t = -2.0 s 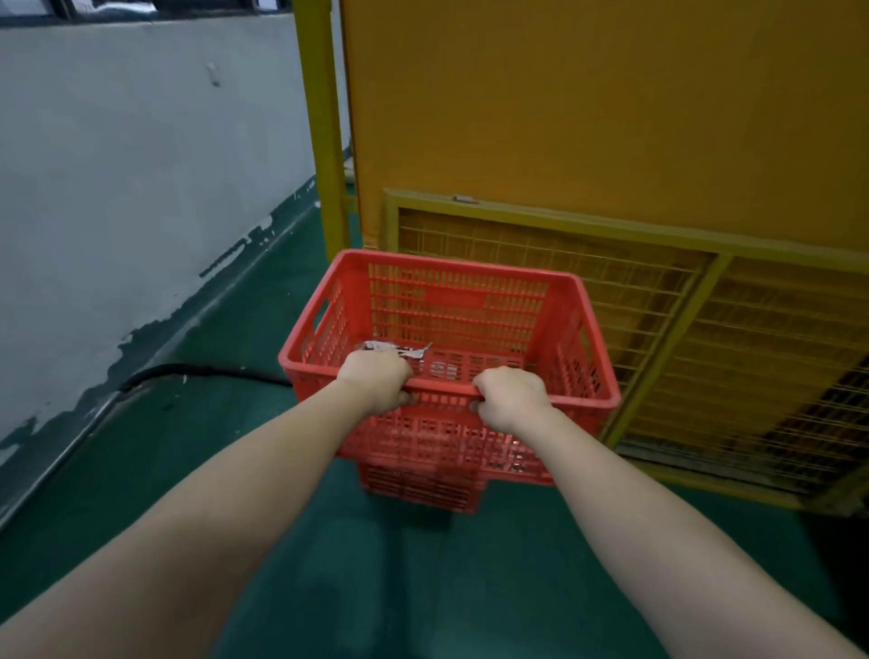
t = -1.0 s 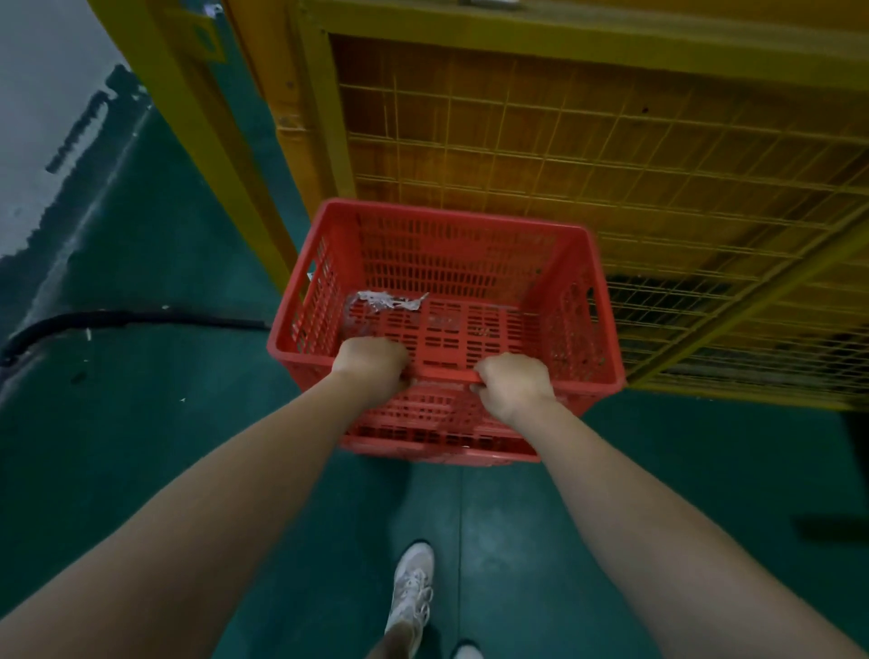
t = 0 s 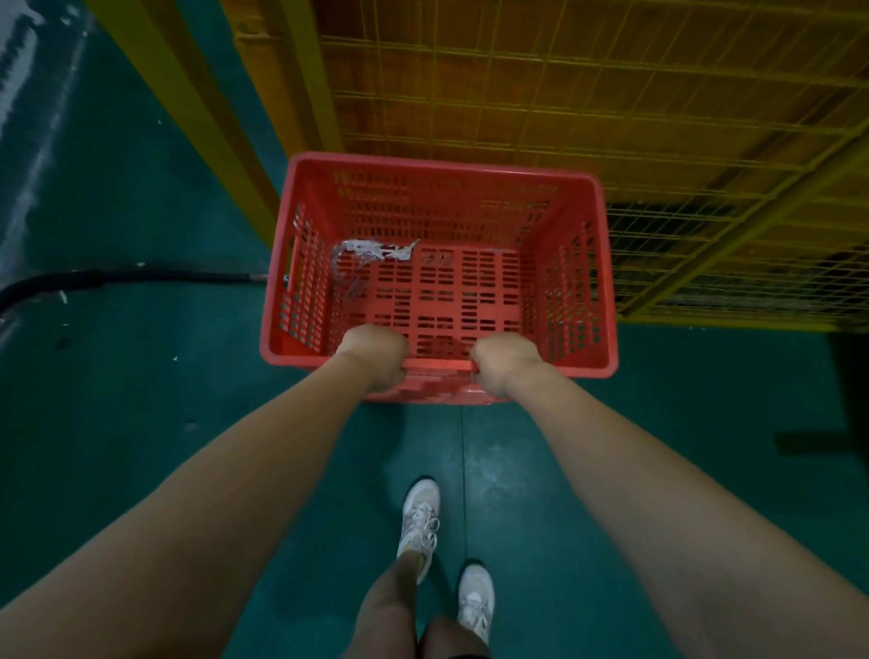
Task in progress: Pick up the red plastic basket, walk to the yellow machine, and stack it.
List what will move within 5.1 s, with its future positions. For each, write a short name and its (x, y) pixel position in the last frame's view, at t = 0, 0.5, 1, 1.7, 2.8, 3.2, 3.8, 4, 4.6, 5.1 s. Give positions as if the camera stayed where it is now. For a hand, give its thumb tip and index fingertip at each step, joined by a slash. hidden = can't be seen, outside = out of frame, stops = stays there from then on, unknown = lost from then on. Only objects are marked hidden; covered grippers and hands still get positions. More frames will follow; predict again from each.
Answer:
red plastic basket with white scraps: (439, 272) (439, 275) (471, 269) (471, 269) hidden hidden hidden hidden hidden hidden
left hand: (401, 368)/(391, 361) (402, 375)/(392, 364) (512, 354)/(507, 309) outside unknown
right hand: (479, 368)/(479, 364) (465, 383)/(470, 372) (575, 349)/(571, 314) outside unknown

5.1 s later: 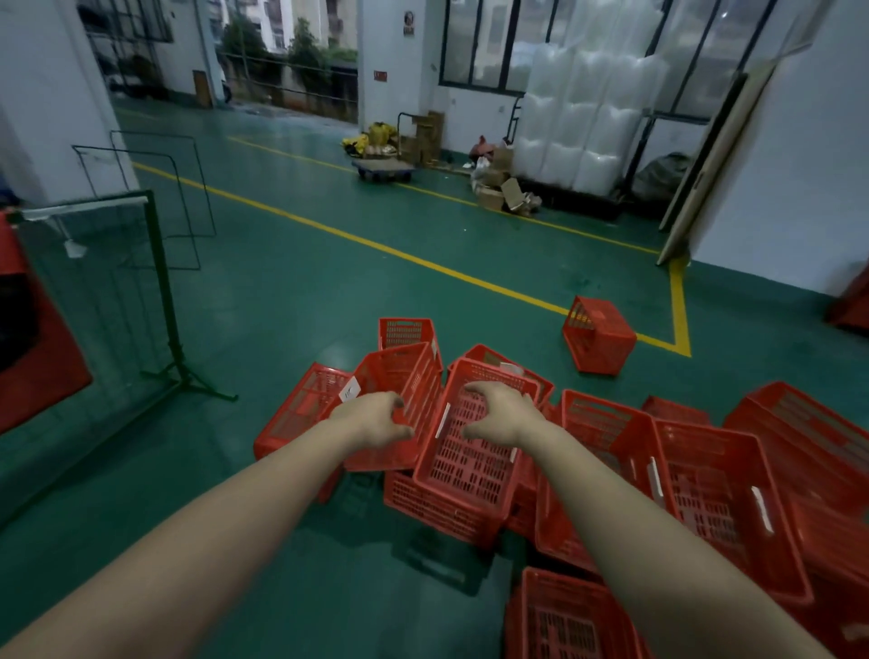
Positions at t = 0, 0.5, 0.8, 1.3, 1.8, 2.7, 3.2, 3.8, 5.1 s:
red plastic basket with numbered label: (394, 397) (394, 397) (394, 397) (394, 397) (384, 403) (385, 397) (334, 395) (178, 524) hidden
left hand: (418, 427)/(408, 403) (416, 351)/(406, 343) (411, 329)/(402, 326) (414, 332)/(404, 334) (417, 370)/(402, 370) (387, 363)/(386, 367) (332, 355)/(324, 358) (151, 480)/(133, 488) unknown
right hand: (460, 429)/(466, 382) (441, 351)/(439, 324) (426, 327)/(423, 307) (426, 328)/(415, 316) (425, 361)/(408, 354) (395, 345)/(390, 348) (336, 333)/(328, 335) (198, 441)/(157, 445) unknown

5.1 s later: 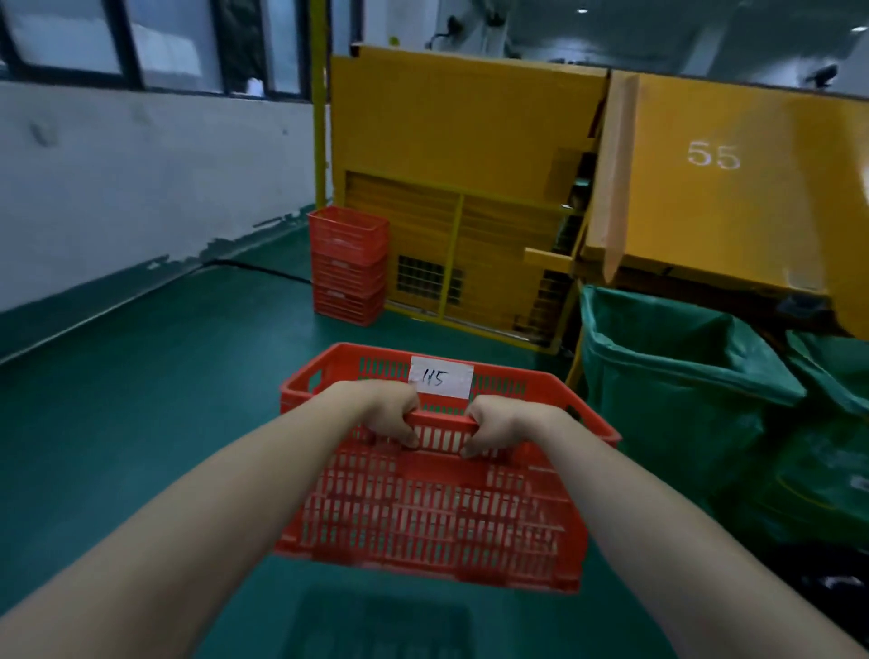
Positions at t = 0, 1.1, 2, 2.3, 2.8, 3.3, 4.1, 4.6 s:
red plastic basket with numbered label: (441, 465) (312, 236) (306, 173) (314, 168) (333, 162) (340, 170) stops
left hand: (416, 444)/(405, 435) (298, 230)/(296, 229) (294, 172)/(293, 172) (303, 167)/(303, 168) (324, 165)/(322, 165) (331, 175)/(330, 175) (333, 184)/(330, 182) (332, 187)/(329, 187)
right hand: (460, 454)/(465, 442) (320, 233)/(323, 231) (309, 177)/(312, 178) (317, 172)/(319, 173) (335, 168)/(337, 168) (341, 177)/(343, 179) (342, 187)/(346, 187) (340, 188)/(344, 189)

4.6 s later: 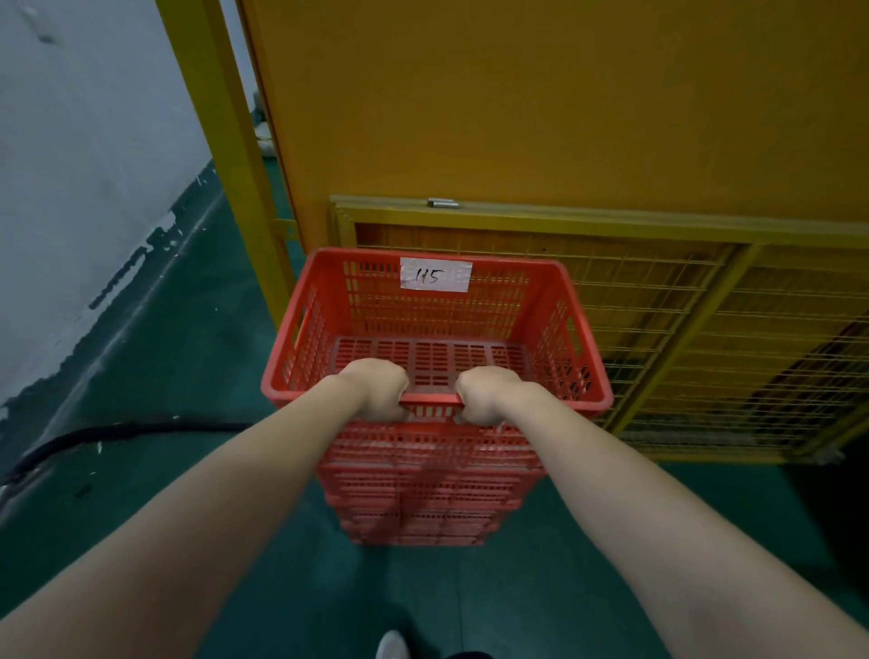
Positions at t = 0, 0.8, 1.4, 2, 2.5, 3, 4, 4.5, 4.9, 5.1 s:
left hand: (412, 414)/(392, 403) (469, 385)/(444, 393) (780, 554)/(773, 501) unknown
right hand: (454, 416)/(471, 413) (482, 423)/(475, 367) (830, 612)/outside unknown

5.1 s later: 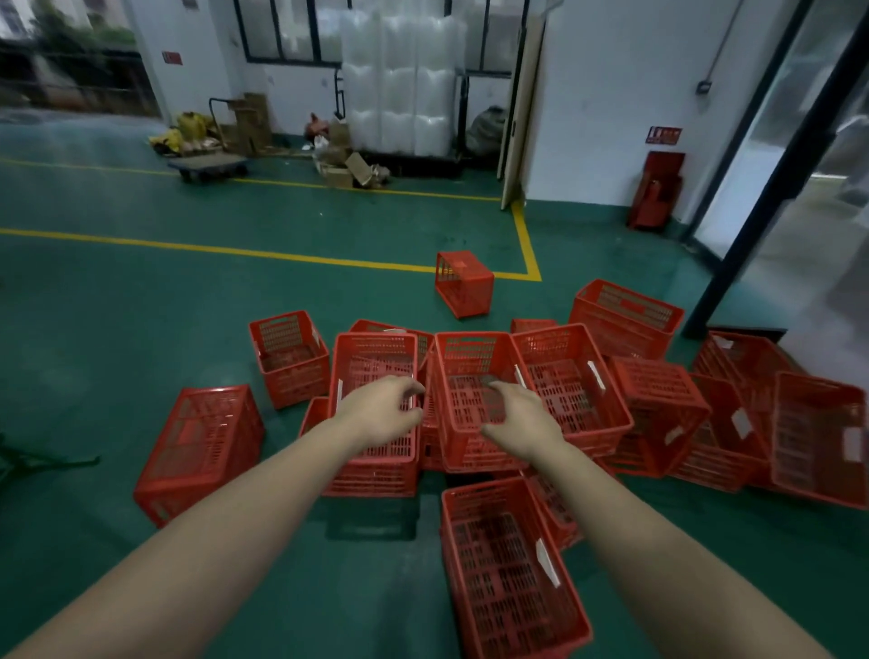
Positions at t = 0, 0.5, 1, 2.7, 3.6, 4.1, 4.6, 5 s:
red plastic basket with blank label: (479, 394) (479, 394) (479, 394) (449, 433) outside hidden hidden hidden
left hand: (424, 408)/(424, 384) (419, 319)/(426, 311) (432, 336)/(447, 331) (464, 378)/(473, 380) outside unknown
right hand: (480, 424)/(490, 381) (447, 345)/(463, 333) (445, 355)/(457, 355) (454, 399)/(461, 405) outside unknown

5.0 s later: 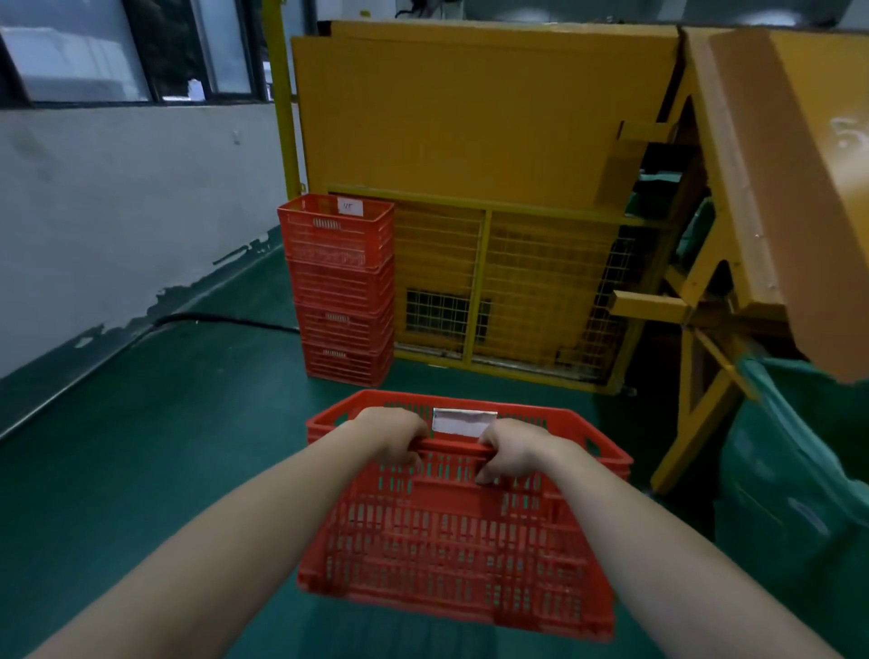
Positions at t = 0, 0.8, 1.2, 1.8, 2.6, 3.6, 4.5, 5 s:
red plastic basket with blank label: (462, 510) (444, 302) (450, 281) (442, 332) (430, 358) (426, 345) stops
left hand: (420, 458)/(419, 446) (424, 286)/(426, 283) (433, 269)/(434, 268) (430, 328)/(431, 329) (416, 365)/(414, 367) (413, 357)/(415, 356) (417, 251)/(414, 251) (378, 249)/(367, 248)
right hand: (477, 481)/(485, 474) (452, 296)/(456, 293) (456, 275)/(458, 275) (445, 333)/(447, 334) (433, 372)/(436, 372) (428, 359)/(426, 355) (428, 249)/(426, 246) (392, 245)/(383, 241)

